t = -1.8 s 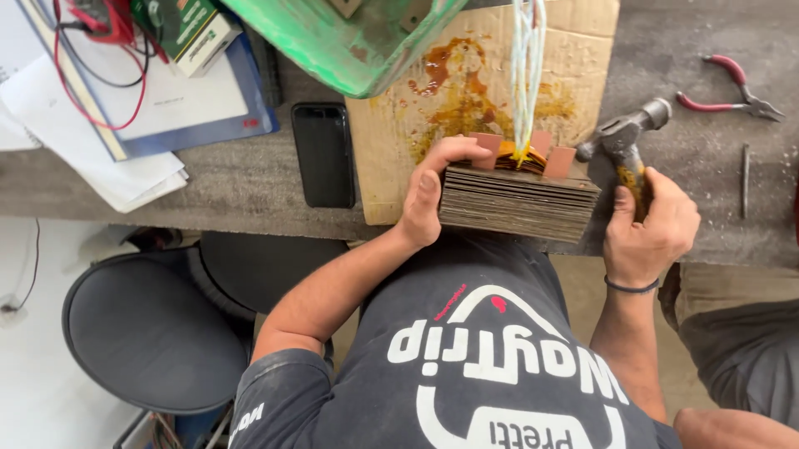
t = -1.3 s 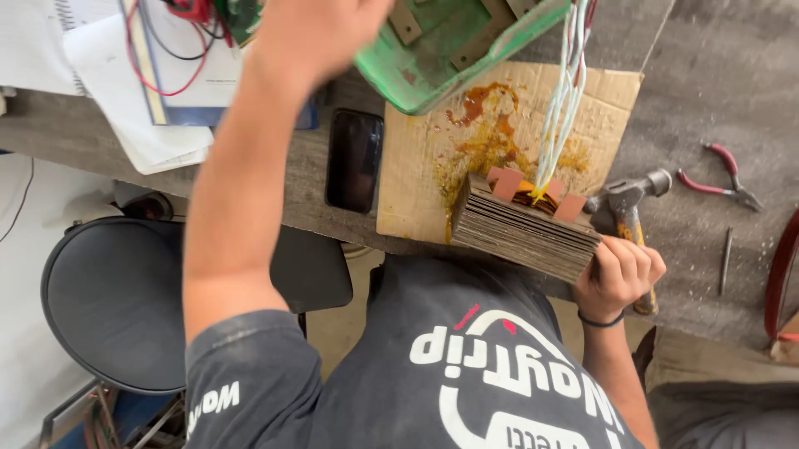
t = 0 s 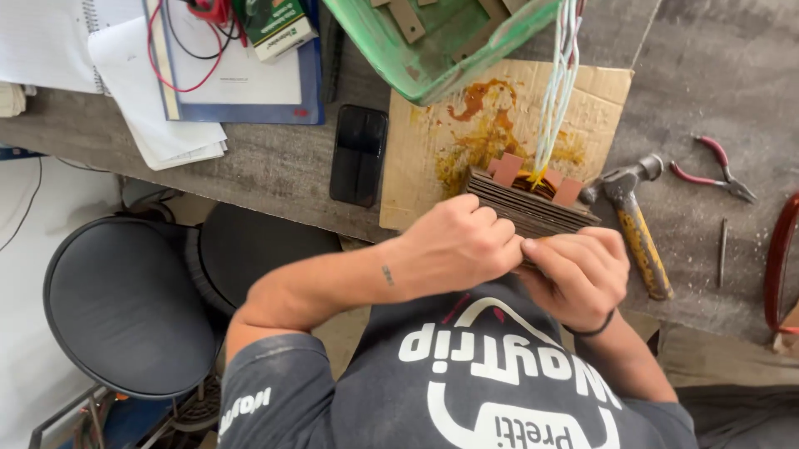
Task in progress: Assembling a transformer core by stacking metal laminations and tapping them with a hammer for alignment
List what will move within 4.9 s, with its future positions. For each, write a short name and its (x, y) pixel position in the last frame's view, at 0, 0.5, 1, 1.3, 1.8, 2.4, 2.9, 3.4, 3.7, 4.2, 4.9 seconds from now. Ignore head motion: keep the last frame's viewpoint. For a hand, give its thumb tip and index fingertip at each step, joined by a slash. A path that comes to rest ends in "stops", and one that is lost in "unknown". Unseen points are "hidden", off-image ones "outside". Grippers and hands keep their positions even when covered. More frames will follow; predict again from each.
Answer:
thin metal lamination strip: (524, 249) (510, 224) (515, 216) (521, 213) (523, 218) (528, 221) hidden hidden hidden hidden hidden
left hand: (516, 248)/(496, 249) (451, 197)/(454, 189) (448, 191)/(457, 190) (451, 187)/(462, 187) (459, 224)/(464, 185) (486, 194)/(492, 149) (486, 192)/(490, 146) (467, 266)/(461, 188) (465, 247)/(465, 182) stops
right hand: (514, 260)/(527, 246) (554, 244)/(560, 241) (570, 235)/(579, 238) (572, 237)/(581, 237) (580, 234)/(583, 235) (568, 235)/(603, 182) (559, 231)/(595, 181) (571, 235)/(589, 183) (581, 232)/(595, 181) (579, 231)/(593, 183) (574, 231)/(583, 188)

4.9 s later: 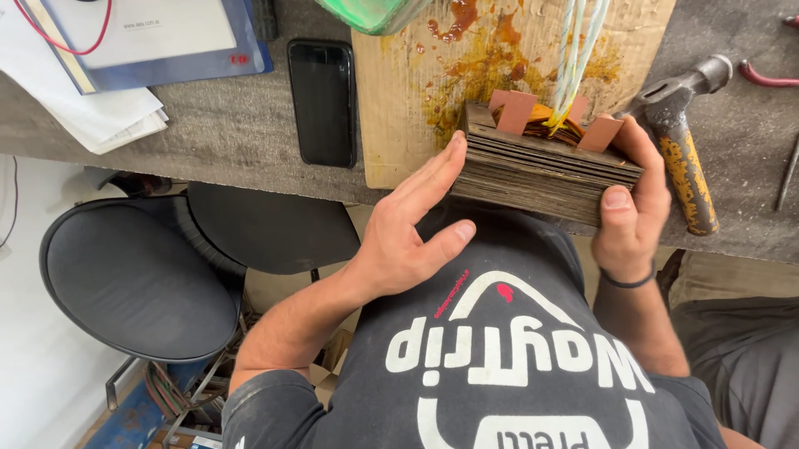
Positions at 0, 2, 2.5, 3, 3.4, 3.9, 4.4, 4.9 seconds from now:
laminated transformer core with coil and wires: (541, 166) (496, 153) (489, 159) (486, 156) (484, 156) (472, 158) (471, 159) (481, 160)
thin metal lamination strip: hidden hidden hidden hidden outside (326, 128) (474, 295) (478, 293)
right hand: (617, 192)/(630, 124) (487, 151)/(500, 120) (485, 156)/(493, 127) (479, 143)/(489, 123) (473, 147)/(485, 125) (473, 144)/(481, 122) (478, 142)/(477, 118) (504, 142)/(499, 128)

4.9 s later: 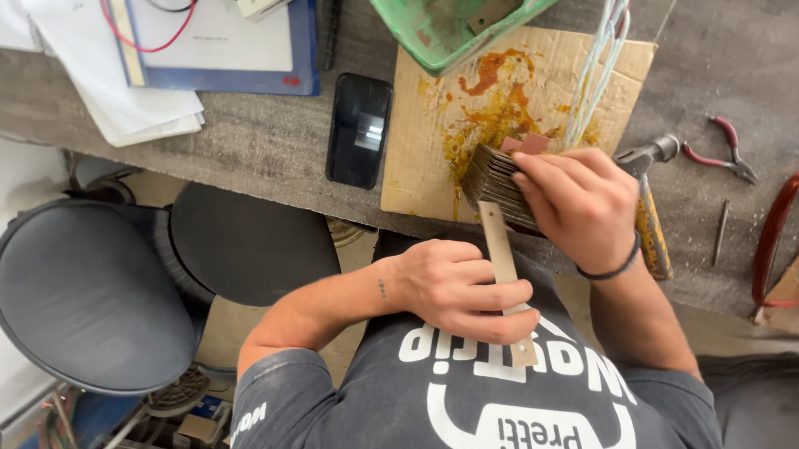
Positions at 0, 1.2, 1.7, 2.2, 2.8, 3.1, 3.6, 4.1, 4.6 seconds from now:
laminated transformer core with coil and wires: (502, 185) (553, 200) (550, 198) (547, 199) (540, 197) (536, 197) (527, 194) (541, 196) (548, 198)
thin metal lamination strip: (506, 281) (627, 281) (682, 284) (588, 326) (561, 247) (553, 251) (561, 230) (569, 230) (561, 215)
left hand: (521, 322)/(538, 314) (491, 244)/(487, 180) (480, 183)/(489, 179) (482, 169)/(506, 164) (484, 170)/(502, 161) (483, 175)/(499, 160) (486, 179)/(500, 159) (502, 192)/(511, 183) (509, 191)/(495, 183)
right hand: (521, 172)/(518, 161) (607, 250)/(614, 225) (680, 270)/(657, 250) (567, 290)/(563, 284) (546, 248)/(558, 250) (544, 254)/(553, 255) (548, 226)/(559, 223) (546, 227)/(558, 216) (590, 227)/(593, 225)

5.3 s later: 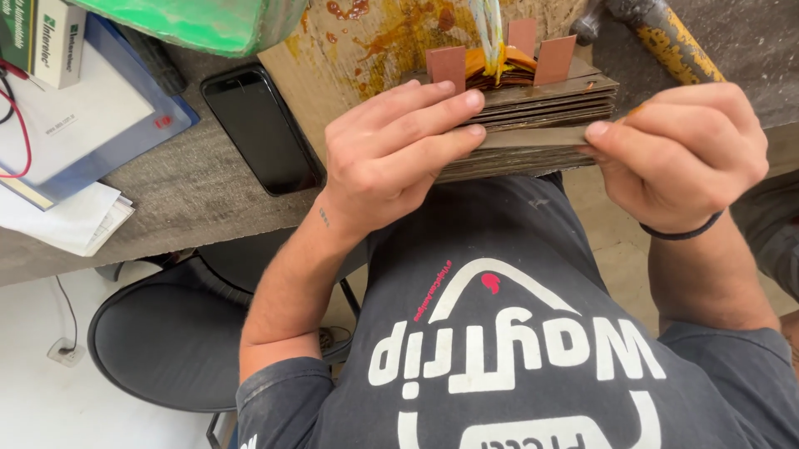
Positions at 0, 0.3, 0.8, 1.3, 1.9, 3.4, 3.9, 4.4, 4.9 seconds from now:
ball-peen hammer with yellow handle: (668, 37) (668, 37) (668, 37) (668, 37) (668, 37) (621, 167) (713, 161) (647, 158) (635, 162)
laminated transformer core with coil and wires: (524, 121) (524, 121) (527, 127) (531, 114) (528, 128) (489, 149) (500, 140) stops
left hand: (438, 132)/(480, 132) (463, 138)/(475, 133) (474, 140)/(478, 132) (517, 130)/(521, 93) (512, 122)/(512, 103) (448, 188)/(383, 103) (453, 182)/(384, 104) stops
right hand: (595, 130)/(594, 130) (599, 121)/(584, 130) (582, 123)/(591, 129) (592, 126)/(602, 10) (601, 99)/(622, 17) (614, 209)/(620, 170) (764, 191)/(684, 155) (689, 159)/(628, 150) (657, 173)/(613, 169)

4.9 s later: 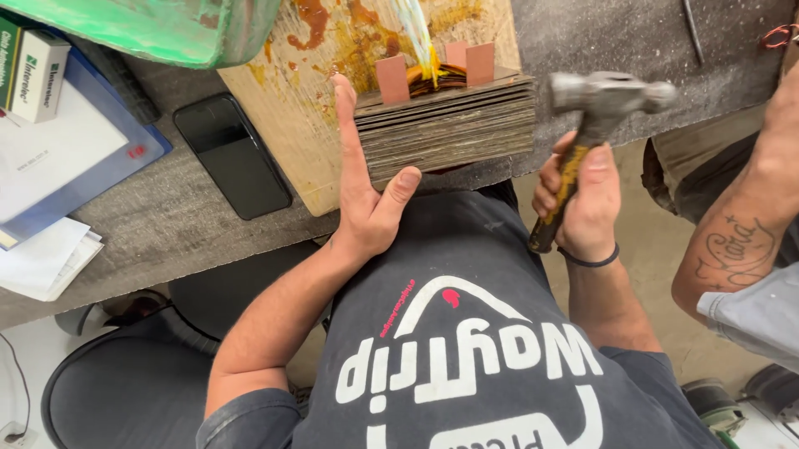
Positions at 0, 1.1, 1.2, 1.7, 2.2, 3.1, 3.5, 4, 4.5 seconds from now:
ball-peen hammer with yellow handle: (581, 150) (517, 121) (509, 120) (489, 150) (298, 121) (503, 132) (520, 174) (543, 146) (650, 30)
laminated transformer core with coil and wires: (446, 125) (432, 136) (439, 137) (464, 119) (412, 136) (447, 123) (469, 128) stops
left hand: (412, 165)/(340, 93) (413, 163)/(369, 105) (410, 163)/(370, 110) (405, 165)/(376, 114) (426, 155)/(399, 106) (417, 168)/(384, 92) (430, 161)/(382, 81) (419, 147)/(386, 79) (421, 153)/(405, 94)
right hand: (597, 148)/(560, 153) (483, 168)/(469, 94) (479, 156)/(470, 114) (477, 176)/(469, 120) (292, 95)/(349, 177) (494, 188)/(469, 115) (539, 188)/(534, 151) (575, 166)/(583, 127) (640, 67)/(687, 13)

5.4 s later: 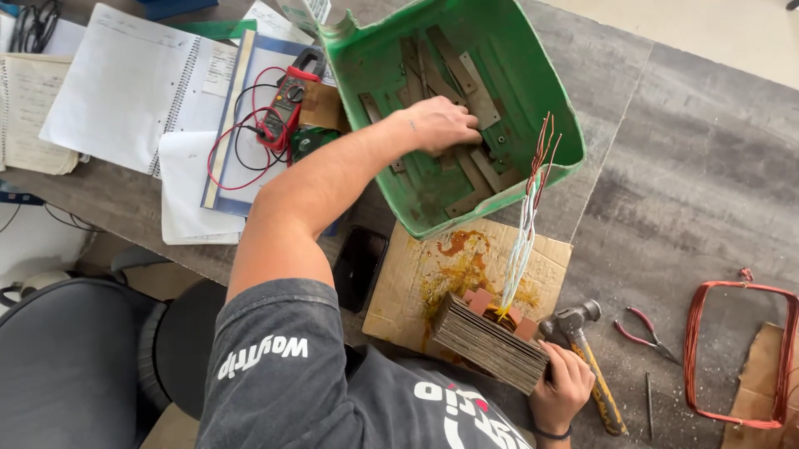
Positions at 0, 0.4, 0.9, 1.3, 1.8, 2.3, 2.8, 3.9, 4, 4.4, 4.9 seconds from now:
thin metal lamination strip: hidden hidden hidden hidden hidden (448, 178) (445, 315) (496, 394) (500, 388) (502, 359) (499, 349)
left hand: (452, 140)/(475, 139) (452, 154)/(468, 148) (453, 159)/(454, 146) (441, 165)/(448, 160) (426, 196)/(433, 191) (427, 181)/(431, 178) (414, 310)/(426, 312) (461, 376)/(469, 378) (461, 367)/(470, 368) (450, 326)/(453, 328) (444, 317)/(447, 317)
right hand: (551, 356)/(542, 344) (551, 355)/(544, 340) (548, 350)/(541, 340) (544, 353)/(544, 345) (548, 355)/(550, 346) (549, 351)/(543, 343) (546, 355)/(543, 345) (527, 410)/(520, 401) (536, 404)/(534, 404) (552, 392)/(554, 391) (543, 375)/(549, 376)

